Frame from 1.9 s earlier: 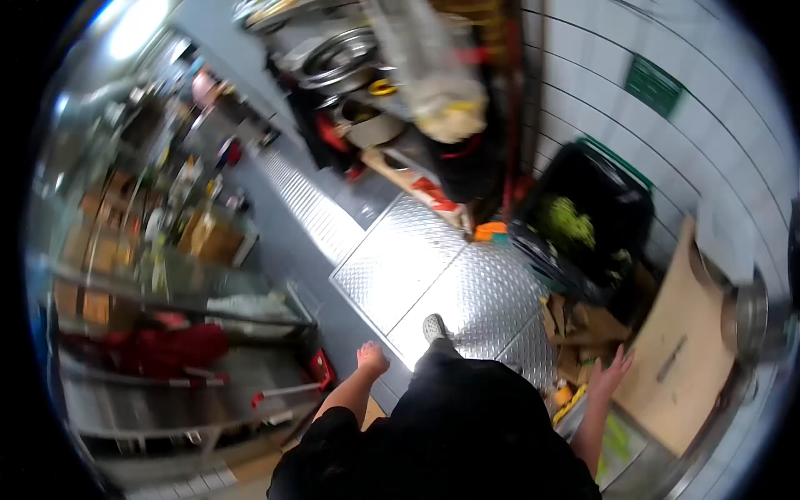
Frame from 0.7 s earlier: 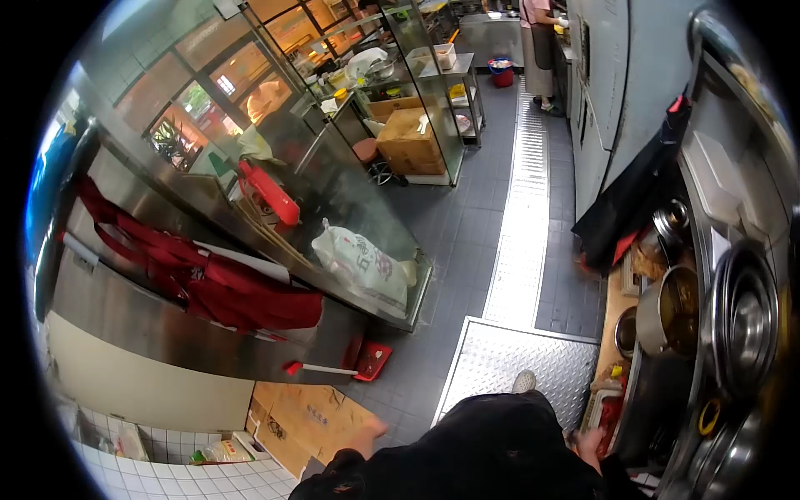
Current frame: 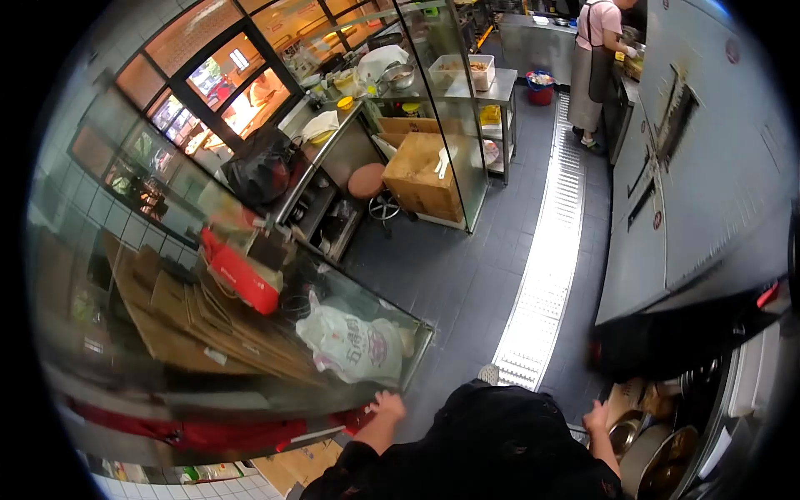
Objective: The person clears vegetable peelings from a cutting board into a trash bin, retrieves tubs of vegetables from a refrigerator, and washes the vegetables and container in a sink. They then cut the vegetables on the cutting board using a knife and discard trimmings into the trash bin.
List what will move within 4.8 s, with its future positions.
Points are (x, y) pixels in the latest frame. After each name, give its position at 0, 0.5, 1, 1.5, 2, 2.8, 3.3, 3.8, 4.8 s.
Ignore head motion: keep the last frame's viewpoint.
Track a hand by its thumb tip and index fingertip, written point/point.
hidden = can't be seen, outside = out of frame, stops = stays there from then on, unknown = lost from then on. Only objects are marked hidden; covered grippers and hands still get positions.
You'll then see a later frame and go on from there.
refrigerator door with blue textured lining: (632, 262) (632, 262) (632, 262) (632, 262) (632, 262) (636, 247) (613, 246) (588, 260) (583, 318)
left hand: (399, 406)/(397, 399) (458, 267)/(455, 261) (499, 177)/(496, 172) (520, 107)/(523, 104) (520, 109)/(521, 108) (527, 81)/(531, 81) (532, 79)/(538, 81) (552, 92)/(556, 95) (589, 141)/(597, 148)
right hand: (587, 417)/(594, 401) (604, 319)/(610, 319) (619, 179)/(624, 179) (626, 176)/(635, 189) (642, 182)/(648, 200) (654, 178)/(652, 191) (610, 185)/(606, 194) (582, 197)/(573, 201) (569, 286)/(570, 303)

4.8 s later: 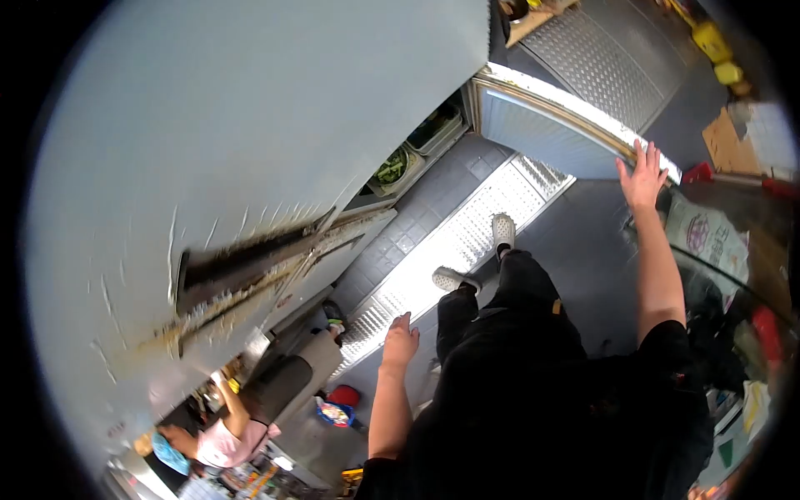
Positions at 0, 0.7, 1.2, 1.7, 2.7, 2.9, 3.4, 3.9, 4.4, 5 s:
refrigerator door with blue textured lining: (562, 127) (540, 128) (504, 143) stops
plastic tub of leafy greens: (435, 127) (435, 127) (435, 127) (431, 126) (451, 154) (464, 162) (482, 183) (462, 190) (433, 208) (433, 209)
left hand: (416, 329)/(408, 313) (416, 212)/(419, 201) (413, 181)/(412, 168) (415, 173)/(407, 158) (430, 164)/(421, 158) (438, 168)/(429, 161) (461, 201)/(456, 194) (432, 220)/(432, 211) (413, 237)/(406, 231) (402, 198)/(393, 188)
right hand: (620, 160)/(639, 141) (527, 155)/(532, 132) (468, 142)/(475, 126) (443, 121)/(457, 122) (487, 175)/(482, 167) (506, 186)/(501, 176) (525, 187)/(522, 185) (493, 177)/(488, 169) (446, 175)/(452, 167) (413, 159)/(407, 154)

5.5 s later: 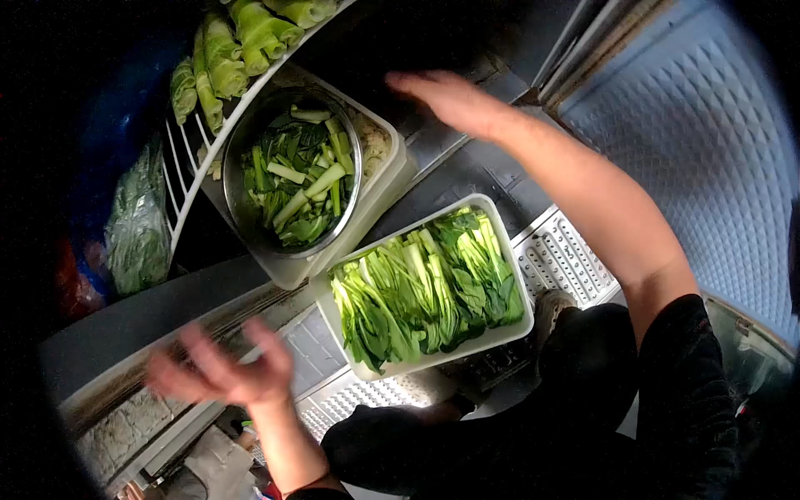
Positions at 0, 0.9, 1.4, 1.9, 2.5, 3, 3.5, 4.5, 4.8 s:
plastic tub of peeled green stalks: hidden hidden hidden hidden (397, 51) (398, 58) (438, 66) (498, 104) (525, 115)
left hand: (258, 315)/(202, 314) (147, 375)/(110, 432) (150, 387)/(106, 433) (149, 377)/(103, 426) (152, 379)/(101, 424) (150, 379)/(101, 417) (151, 387)/(104, 424) (483, 200)/(440, 134) (475, 126)/(445, 62)
right hand: (393, 86)/(387, 82) outside outside (347, 37)/(337, 29) outside (429, 24)/(434, 23) (505, 94)/(503, 104) (570, 166)/(562, 164) (591, 182)/(585, 183)

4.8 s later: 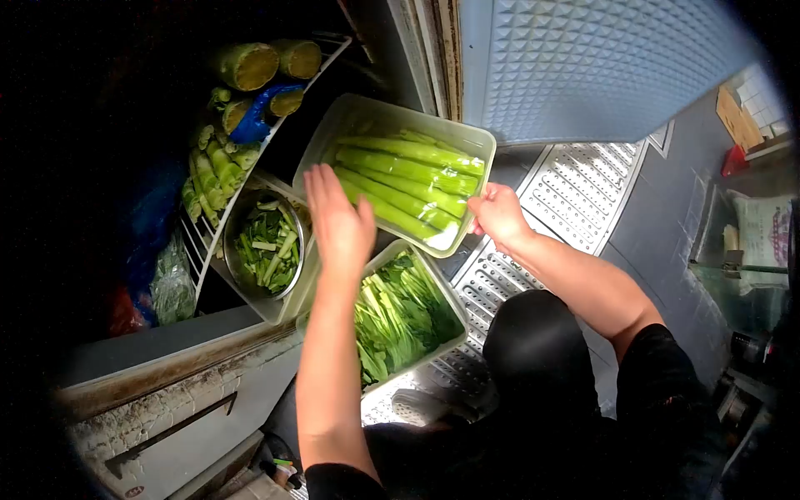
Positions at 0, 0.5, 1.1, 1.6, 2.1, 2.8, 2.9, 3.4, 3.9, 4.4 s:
plastic tub of leafy greens: (400, 319) (400, 319) (400, 319) (400, 319) (400, 319) (400, 319) (400, 319) (400, 319) (391, 316) (469, 269)
plastic tub of peeled green stalks: (400, 172) (438, 179) (537, 210) (561, 233) (554, 214) (576, 200) (579, 196) (618, 182) stops
left hand: (356, 195)/(323, 165) (338, 165)/(332, 158) (431, 198)/(427, 195) (496, 239)/(492, 234) (508, 241)/(504, 241) (336, 329)/(316, 303) (323, 359)/(299, 339) (287, 332)/(291, 330) (266, 297)/(281, 287) (309, 302)/(307, 295)
right hand: (470, 202)/(465, 204) (510, 216)/(504, 215) (599, 241)/(594, 238) (620, 246)/(618, 246) (598, 203)/(604, 189) (552, 220)/(551, 182) (563, 216)/(561, 178) (538, 204)/(551, 173) (446, 298)/(434, 283) (544, 237)/(536, 216)

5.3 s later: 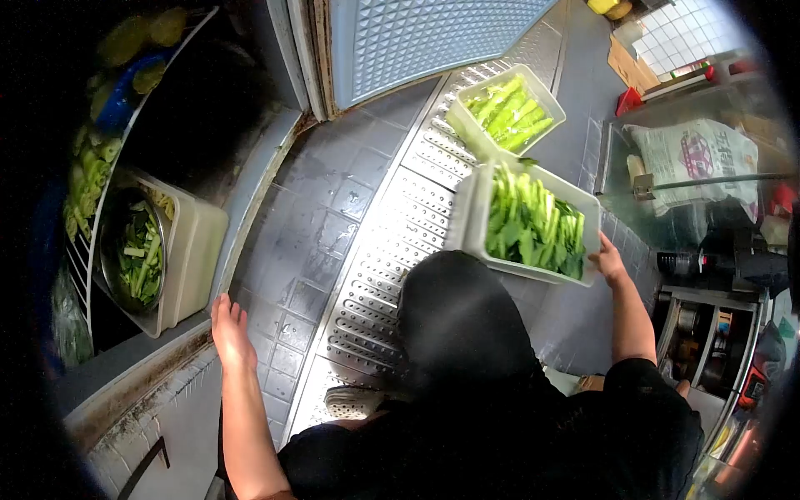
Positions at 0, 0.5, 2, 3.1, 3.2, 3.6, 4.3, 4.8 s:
plastic tub of leafy greens: (532, 222) (606, 289) stops
left hand: (221, 297)/(221, 296) (234, 281)/(230, 279) (318, 347)/(306, 314) (399, 412)/(401, 395) (406, 436)/(411, 408) outside/(415, 461) (717, 103)/(664, 57) (613, 4)/outside
right hand: (591, 258)/(593, 230) (610, 199)/(629, 184) (331, 146)/(322, 135) (340, 282)/(342, 205) (376, 298)/(380, 226) (632, 342)/(658, 286) (741, 232)/(733, 210) (744, 149)/(732, 145)

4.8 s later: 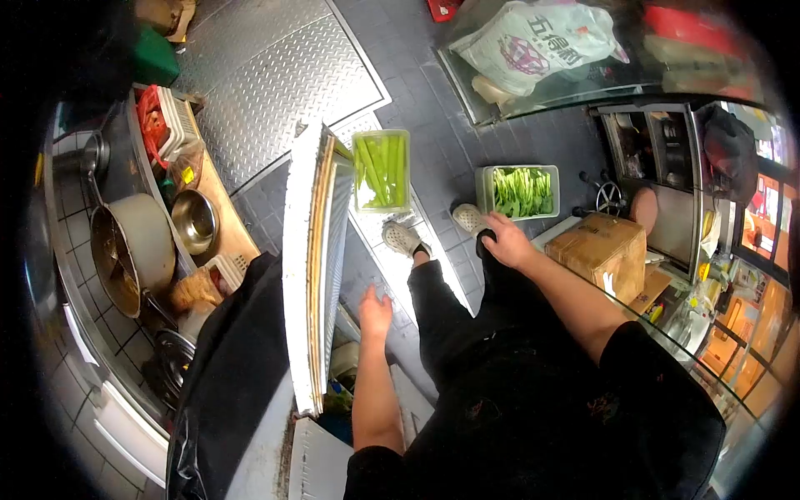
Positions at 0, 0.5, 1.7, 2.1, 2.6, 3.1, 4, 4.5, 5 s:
refrigerator door with blue textured lining: (315, 256) (315, 256) (315, 256) (315, 256) (315, 256) (315, 256) (315, 256) (315, 256) (379, 311)
plastic tub of peeled green stalks: (381, 171) (381, 171) (382, 172) (402, 162) (450, 119) (493, 47) (397, 82) (433, 216) (444, 247)
left hand: (386, 296)/(372, 284) (392, 264)/(382, 254) (377, 209)/(375, 211) (389, 203)/(386, 205) (433, 183)/(432, 183) (479, 134)/(485, 137) (398, 246)/(394, 236) (451, 354)/(444, 345) (469, 385)/(461, 374)
right hand: (486, 239)/(486, 216) (455, 173)/(453, 157) (386, 132)/(385, 131) (412, 121)/(413, 120) (461, 62)/(469, 56) outside outside (370, 45)/(380, 18) (362, 86)/(365, 59)

